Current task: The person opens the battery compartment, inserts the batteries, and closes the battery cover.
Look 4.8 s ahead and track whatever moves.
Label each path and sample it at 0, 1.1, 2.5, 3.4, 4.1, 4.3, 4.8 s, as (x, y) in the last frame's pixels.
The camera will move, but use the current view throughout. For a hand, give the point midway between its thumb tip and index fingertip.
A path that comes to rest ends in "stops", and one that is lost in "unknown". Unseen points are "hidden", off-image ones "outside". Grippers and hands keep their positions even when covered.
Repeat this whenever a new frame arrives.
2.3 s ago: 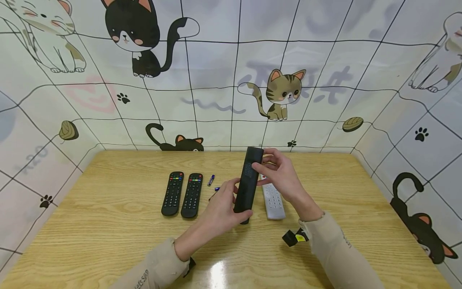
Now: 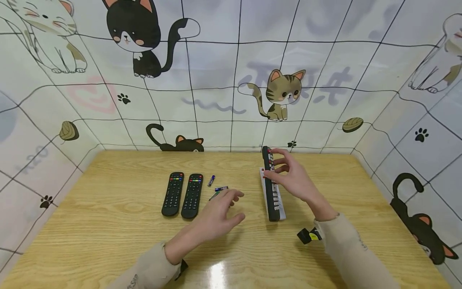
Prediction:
large black remote control: (271, 185) (297, 188) (301, 192) (301, 188) stops
left hand: (247, 205) (241, 211) (243, 214) (244, 218) stops
right hand: (269, 161) (290, 168) (289, 170) (265, 177) stops

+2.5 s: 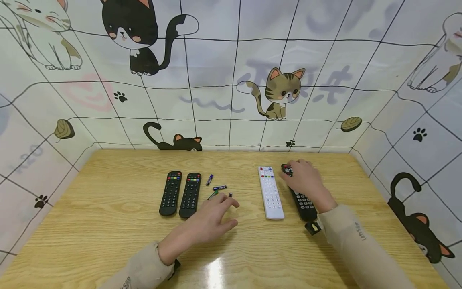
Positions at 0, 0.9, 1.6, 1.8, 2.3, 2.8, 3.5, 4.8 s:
white remote control: (271, 193) (271, 193) (271, 193) (271, 193) (271, 196) (270, 194) (261, 191) (251, 186)
left hand: (241, 215) (242, 218) (243, 220) (243, 220) (244, 221) (245, 221) (250, 211) (253, 201)
right hand: (287, 170) (263, 176) (265, 178) (265, 177) (265, 179) (264, 176) (256, 170) (249, 165)

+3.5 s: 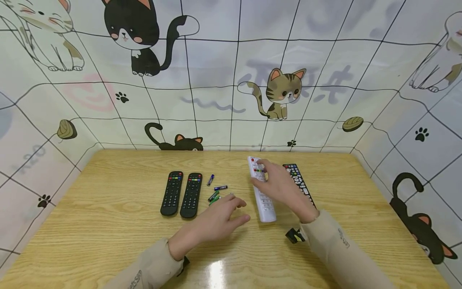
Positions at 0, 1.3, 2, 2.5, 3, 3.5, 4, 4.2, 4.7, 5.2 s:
white remote control: (261, 190) (250, 185) (250, 184) stops
left hand: (250, 211) (254, 201) (252, 197) (249, 197) (248, 198) (246, 197) (249, 198) (250, 199) (250, 199) (250, 203)
right hand: (257, 170) (250, 165) (251, 164) (251, 163) (253, 162) stops

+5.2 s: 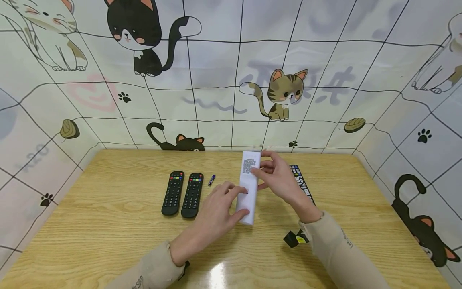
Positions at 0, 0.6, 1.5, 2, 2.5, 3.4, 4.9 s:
white battery cover: (246, 201) (244, 204) (243, 205) (242, 206) (242, 207) (219, 229) (212, 235)
left hand: (251, 203) (249, 207) (246, 204) (246, 201) (245, 201) (227, 223) (227, 209)

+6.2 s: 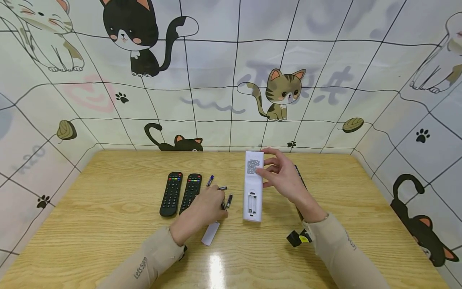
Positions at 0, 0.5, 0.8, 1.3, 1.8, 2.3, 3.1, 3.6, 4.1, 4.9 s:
black battery: (224, 206) (225, 203) (225, 202) (233, 201) (243, 201) (243, 201) (241, 206) stops
left hand: (227, 212) (227, 206) (229, 203) (238, 203) (248, 203) (250, 203) (248, 196) (244, 187) stops

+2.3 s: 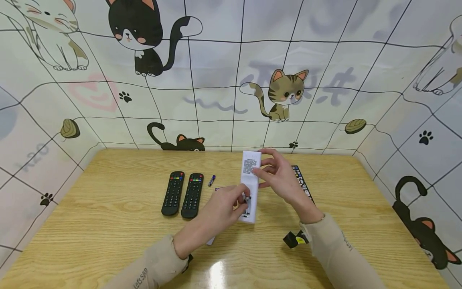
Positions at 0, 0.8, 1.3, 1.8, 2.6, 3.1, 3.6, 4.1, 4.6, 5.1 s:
left hand: (251, 203) (250, 196) (246, 187) (246, 188) (247, 189) (246, 191) (248, 192) (238, 199) (235, 201) (235, 203)

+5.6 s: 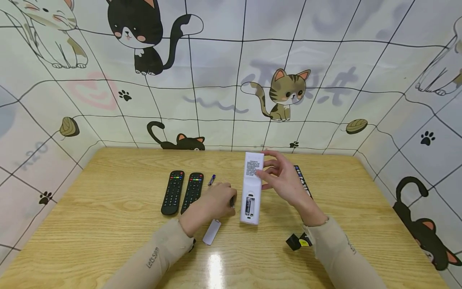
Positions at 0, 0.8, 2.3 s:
left hand: (236, 208) (234, 202) (243, 199)

